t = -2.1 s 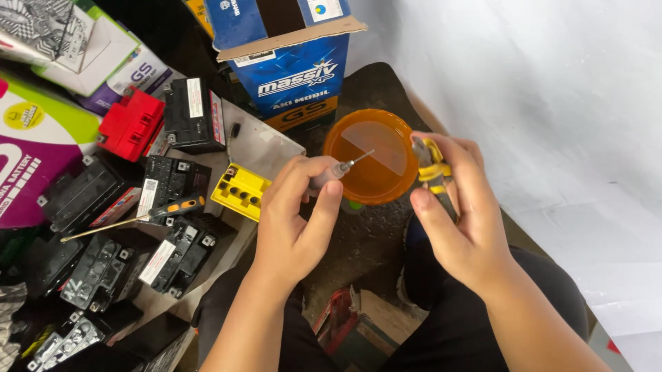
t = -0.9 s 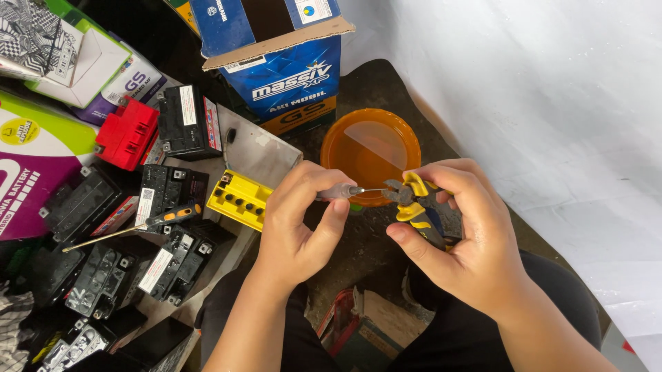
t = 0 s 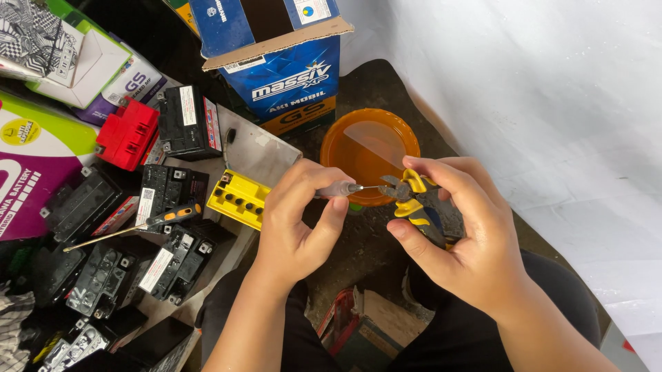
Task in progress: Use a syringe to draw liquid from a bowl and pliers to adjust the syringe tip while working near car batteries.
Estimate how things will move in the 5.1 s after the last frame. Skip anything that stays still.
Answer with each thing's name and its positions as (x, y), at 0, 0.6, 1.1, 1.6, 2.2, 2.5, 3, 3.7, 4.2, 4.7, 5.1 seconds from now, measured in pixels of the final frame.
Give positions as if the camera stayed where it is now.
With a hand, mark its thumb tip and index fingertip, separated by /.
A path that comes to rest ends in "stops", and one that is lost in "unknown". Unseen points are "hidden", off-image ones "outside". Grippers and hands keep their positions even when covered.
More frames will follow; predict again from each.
yellow and black cutting pliers: (418, 202) (415, 208) (414, 211) (414, 214) (414, 216) stops
left hand: (347, 199)/(350, 185) (348, 204)/(350, 192) (346, 207)/(351, 194) (348, 209)/(351, 198) (348, 210)/(354, 196) (349, 209)/(354, 197) stops
right hand: (393, 227)/(420, 161) (389, 234)/(417, 180) (389, 231)/(416, 186) (386, 235)/(416, 192) (380, 241)/(402, 193) (383, 242)/(407, 195) (390, 236)/(415, 194) stops

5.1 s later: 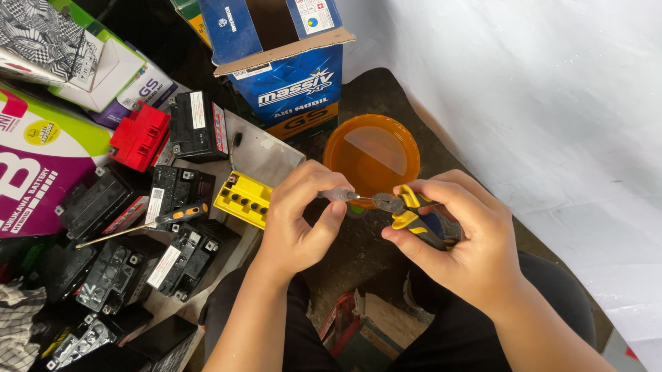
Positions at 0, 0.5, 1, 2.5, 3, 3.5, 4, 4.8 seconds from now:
clear plastic syringe with needle: (334, 194) (336, 194) (336, 189) (258, 159) (287, 159) (383, 191) (399, 196) (396, 198)
yellow and black cutting pliers: (413, 214) (414, 213) (417, 202) hidden hidden (279, 178) stops
left hand: (343, 207)/(349, 196) (344, 206)/(351, 196) (344, 199)/(349, 186) (245, 147)/(251, 127) (272, 152)/(263, 129) (373, 177)/(366, 159) (397, 179)/(394, 167) (395, 177)/(402, 172)
right hand: (385, 234)/(413, 188) (388, 234)/(410, 192) (390, 225)/(407, 185) (304, 145)/(283, 129) (327, 170)/(311, 130) (373, 255)/(381, 187) (392, 258)/(396, 195) (390, 258)/(395, 199)

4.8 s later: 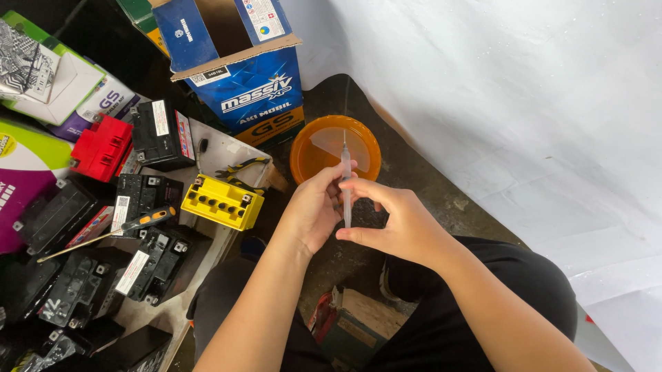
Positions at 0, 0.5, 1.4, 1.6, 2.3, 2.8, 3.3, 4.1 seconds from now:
clear plastic syringe with needle: (346, 183) (344, 200) (342, 215) (342, 217) (341, 216) (341, 215) (343, 211) (342, 227)
left hand: (345, 164)/(355, 160) (338, 176)/(346, 173) (367, 252)/(349, 201) (369, 250)/(351, 201) (368, 244)/(350, 203) (368, 239)/(349, 203) (338, 216)/(338, 189) (332, 197)/(340, 193)
right hand: (342, 238)/(344, 183) (340, 253)/(337, 199) (343, 248)/(336, 209) (345, 247)/(338, 208) (343, 244)/(335, 207) (342, 240)/(335, 208) (341, 244)/(336, 208) (330, 290)/(324, 234)

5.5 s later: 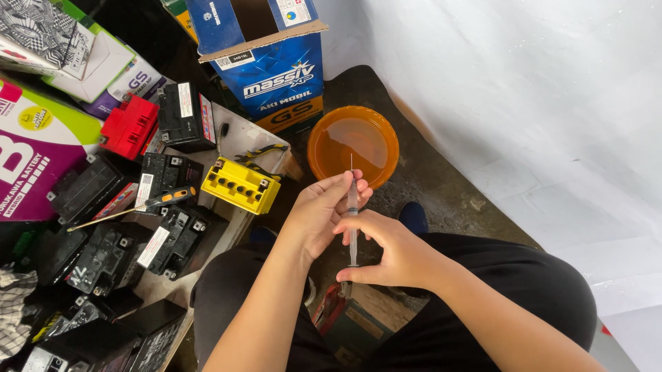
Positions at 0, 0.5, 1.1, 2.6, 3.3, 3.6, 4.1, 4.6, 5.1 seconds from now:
clear plastic syringe with needle: (353, 219) (353, 220) (351, 226) (367, 222) (366, 213) (363, 211) stops
left hand: (348, 172)/(358, 173) (350, 174)/(364, 175) (347, 181)/(359, 182) (364, 238)/(361, 179) (388, 290)/(382, 211) (386, 270)/(379, 207) (381, 252)/(374, 202) (381, 248)/(372, 202) (380, 246)/(372, 202)
right hand: (340, 279)/(336, 229) (340, 274)/(336, 231) (340, 278)/(328, 229) (349, 287)/(352, 243) (355, 274)/(353, 235) (358, 257)/(351, 226) (355, 239)/(351, 219) stops

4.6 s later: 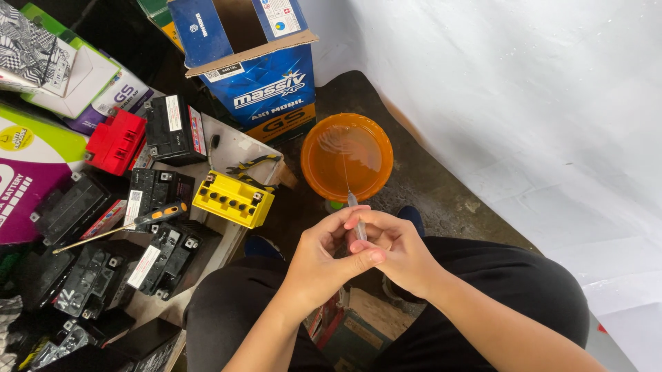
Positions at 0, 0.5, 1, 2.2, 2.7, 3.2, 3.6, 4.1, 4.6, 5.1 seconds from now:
clear plastic syringe with needle: (358, 220) (357, 221) (357, 220) (356, 217) (356, 216) (356, 215) (356, 214) (356, 213) (356, 207) (348, 238)
left hand: (379, 260)/(368, 212) (378, 257)/(368, 212) (376, 255)/(369, 212) (376, 250)/(370, 213) (386, 244)/(373, 205) (383, 241)/(370, 204) (384, 237)/(370, 203) (383, 235)/(369, 204) (378, 242)/(369, 202) (343, 227)/(354, 211)
right hand: (352, 249)/(347, 231) (352, 245)/(347, 230) (351, 244)/(348, 232) (352, 240)/(348, 232) (350, 231)/(347, 222) (353, 229)/(349, 223) (353, 229)/(350, 223) (353, 227)/(349, 223) (350, 233)/(346, 223) (335, 291)/(329, 263)

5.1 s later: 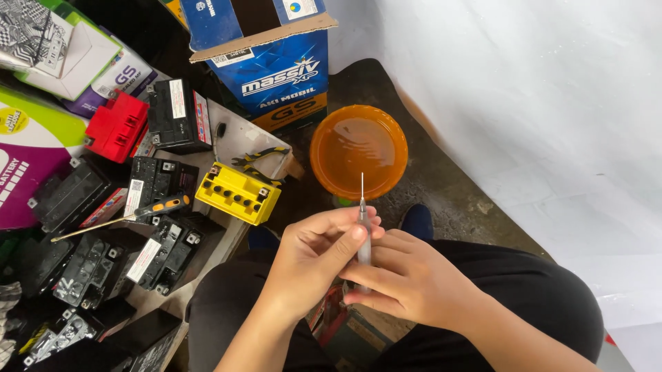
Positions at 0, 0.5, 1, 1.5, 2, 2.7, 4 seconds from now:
clear plastic syringe with needle: (364, 246) (366, 242) (365, 239) (342, 218) (278, 201) (258, 201) (278, 214)
yellow and black cutting pliers: (255, 163) (255, 163) (255, 163) (255, 163) (255, 163) (253, 157) (353, 205)
left hand: (360, 235)/(371, 218) (364, 236)/(376, 219) (365, 234)/(379, 222) (333, 214)/(346, 194) (285, 208)/(274, 181) (268, 212)/(263, 184) (288, 222)/(283, 203)
right hand: (347, 300)/(343, 272) (347, 284)/(346, 264) (342, 283)/(341, 268) (339, 281)/(334, 246) (304, 188)/(279, 152) (292, 176)/(261, 161) (343, 242)/(338, 177)

